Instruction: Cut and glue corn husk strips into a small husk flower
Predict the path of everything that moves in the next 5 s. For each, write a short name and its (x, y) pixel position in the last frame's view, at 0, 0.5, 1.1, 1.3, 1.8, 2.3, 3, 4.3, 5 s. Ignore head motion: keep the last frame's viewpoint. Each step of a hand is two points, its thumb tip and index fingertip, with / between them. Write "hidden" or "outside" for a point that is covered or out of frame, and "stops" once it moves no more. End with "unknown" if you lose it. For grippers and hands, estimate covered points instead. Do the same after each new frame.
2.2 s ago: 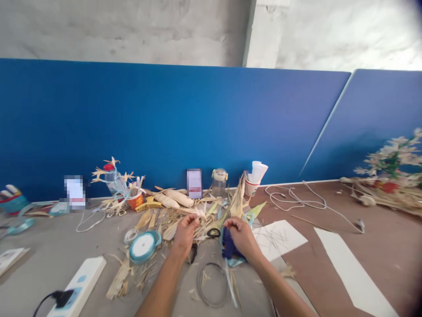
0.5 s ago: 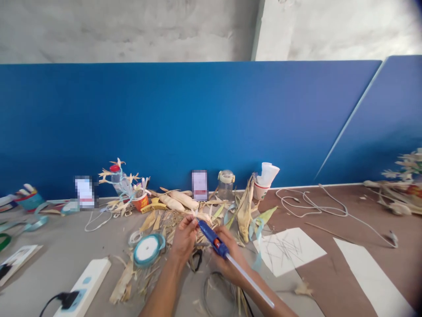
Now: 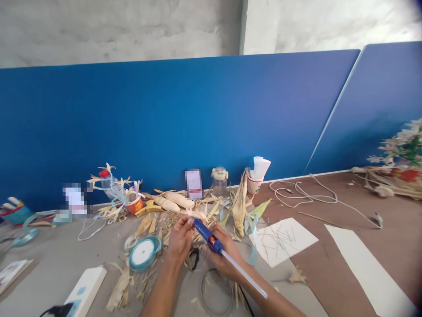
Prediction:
blue hot glue gun: (208, 236) (208, 236) (209, 236) (209, 235) (210, 236) (213, 236) (216, 234) (212, 246) (212, 246)
small corn husk flower: (190, 215) (190, 215) (190, 215) (190, 214) (191, 215) (192, 215) (195, 216) (204, 218) (205, 222)
left hand: (193, 219)/(190, 218) (193, 219)/(190, 218) (193, 220)/(190, 218) (193, 220)/(190, 218) (193, 220)/(190, 218) (194, 220)/(190, 219) (197, 222)/(194, 221) (203, 224)/(203, 222) (207, 227)/(206, 227)
right hand: (207, 245)/(209, 246) (207, 246)/(211, 248) (207, 246)/(211, 249) (208, 246)/(212, 248) (208, 245)/(212, 249) (212, 246)/(214, 246) (221, 244)/(223, 237) (207, 220)/(209, 226) (210, 221)/(211, 227)

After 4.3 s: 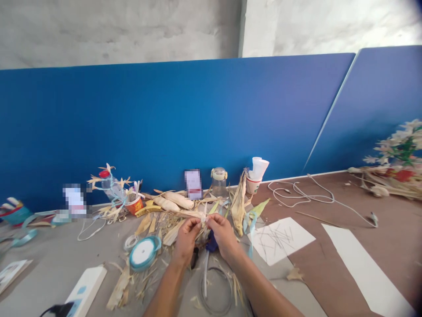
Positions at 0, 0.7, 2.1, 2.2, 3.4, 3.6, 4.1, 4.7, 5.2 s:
right hand: (207, 219)/(209, 225) (209, 220)/(211, 226) (215, 214)/(212, 221) (209, 217)/(211, 225) (202, 225)/(203, 227) (203, 225)/(201, 226) stops

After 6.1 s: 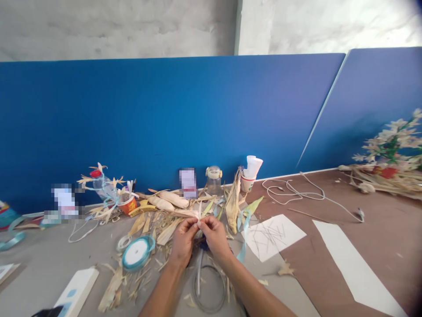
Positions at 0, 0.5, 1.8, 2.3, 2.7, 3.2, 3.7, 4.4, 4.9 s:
small corn husk flower: (198, 217) (196, 217) (200, 223) (193, 218) (178, 214) (169, 213) (164, 214) (170, 210) (170, 212)
black-handled scissors: (189, 255) (189, 255) (189, 255) (189, 255) (189, 255) (189, 255) (189, 255) (187, 239) (187, 231)
left hand: (199, 224)/(198, 221) (196, 223)/(194, 220) (202, 229)/(202, 231) (193, 222)/(190, 222) (182, 215)/(180, 217) (173, 213)/(172, 216) (166, 212)/(167, 216) (171, 213)/(173, 213) (170, 213)/(173, 215)
right hand: (199, 222)/(200, 226) (204, 216)/(201, 219) (203, 222)/(206, 225) (213, 209)/(215, 218) (209, 216)/(210, 216) (197, 217)/(195, 221) (184, 226)/(183, 219) (189, 207)/(188, 194) (192, 197)/(190, 197)

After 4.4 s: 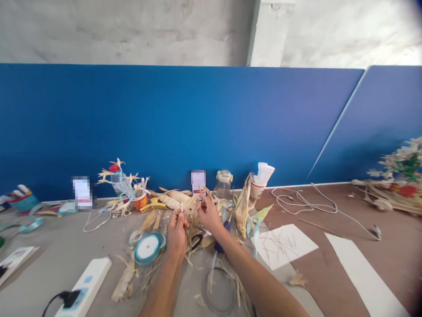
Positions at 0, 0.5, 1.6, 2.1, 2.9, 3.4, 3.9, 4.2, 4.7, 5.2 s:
small corn husk flower: (182, 209) (182, 210) (197, 214) (194, 214) (189, 214) (193, 214) (201, 217) (197, 214) (201, 217) (194, 214)
black-handled scissors: (198, 238) (201, 230) hidden (210, 230) (212, 230) (203, 229) hidden hidden hidden hidden
broad dried corn husk piece: (195, 204) (198, 206) hidden (208, 215) (204, 224) (201, 237) (208, 225) (209, 234) (215, 233) (206, 226)
left hand: (183, 211)/(185, 212) (182, 212)/(184, 214) (199, 218)/(198, 219) (198, 216)/(198, 218) (192, 213)/(192, 218) (194, 217)/(196, 221) (205, 221)/(206, 222) (202, 219)/(202, 221) (205, 219)/(204, 224) (197, 216)/(196, 217)
right hand: (199, 207)/(198, 195) (204, 198)/(201, 197) unknown

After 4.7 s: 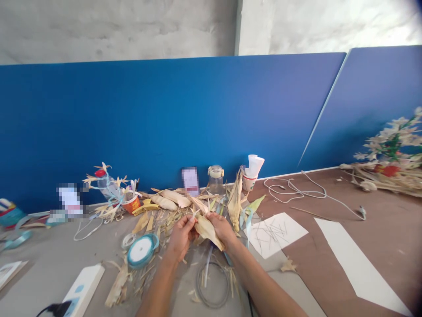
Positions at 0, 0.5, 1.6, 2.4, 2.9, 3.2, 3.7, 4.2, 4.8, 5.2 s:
small corn husk flower: (193, 215) (185, 213) (169, 212) (161, 211) (182, 212) (178, 210) (181, 210) (185, 211) (193, 215) (197, 216)
black-handled scissors: hidden hidden (194, 229) (197, 215) (205, 211) (209, 208) (210, 216) (209, 215) (201, 222) (214, 215)
broad dried corn husk piece: (207, 230) (199, 224) (187, 213) (180, 208) (201, 218) (197, 217) (197, 222) (192, 223) (199, 203) (205, 205)
left hand: (196, 217)/(196, 222) (188, 214)/(188, 216) (173, 211)/(173, 212) (166, 210)/(165, 211) (187, 214)/(187, 213) (183, 213)/(183, 212) (184, 214)/(186, 213) (190, 214)/(190, 217) (199, 218)/(198, 217) unknown
right hand: (207, 210)/(201, 220) (213, 213)/(210, 210) (213, 227)/(212, 228) (207, 206)/(208, 206) unknown

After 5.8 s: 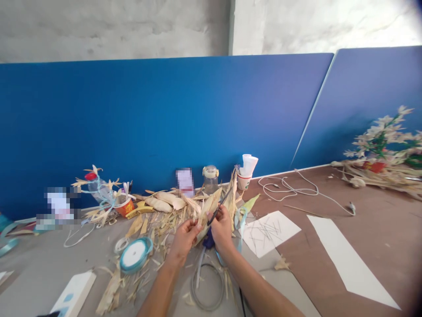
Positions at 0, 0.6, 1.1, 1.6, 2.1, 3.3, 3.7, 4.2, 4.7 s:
small corn husk flower: (196, 220) (186, 219) (176, 217) (162, 217) (165, 216) (171, 218) stops
black-handled scissors: (217, 212) (212, 216) (212, 214) (198, 231) (193, 236) (195, 229) (194, 228) (193, 233) (193, 237)
broad dried corn husk piece: (209, 210) (203, 209) (194, 208) (179, 205) (183, 207) (189, 209) (188, 210) (192, 213) (190, 220)
left hand: (202, 223)/(200, 226) (192, 218)/(190, 217) (183, 216)/(178, 221) (170, 214)/(164, 220) (172, 215)/(166, 220) (178, 216)/(172, 221) (176, 216)/(170, 222) (175, 214)/(169, 222) (173, 214)/(168, 220)
right hand: (208, 212)/(212, 205) (203, 215)/(209, 207) (201, 218)/(206, 210) (190, 241)/(191, 233) (190, 246)/(189, 242) (189, 237)/(191, 235) (189, 238)/(190, 237) (191, 243)/(190, 241) (192, 248)/(190, 246)

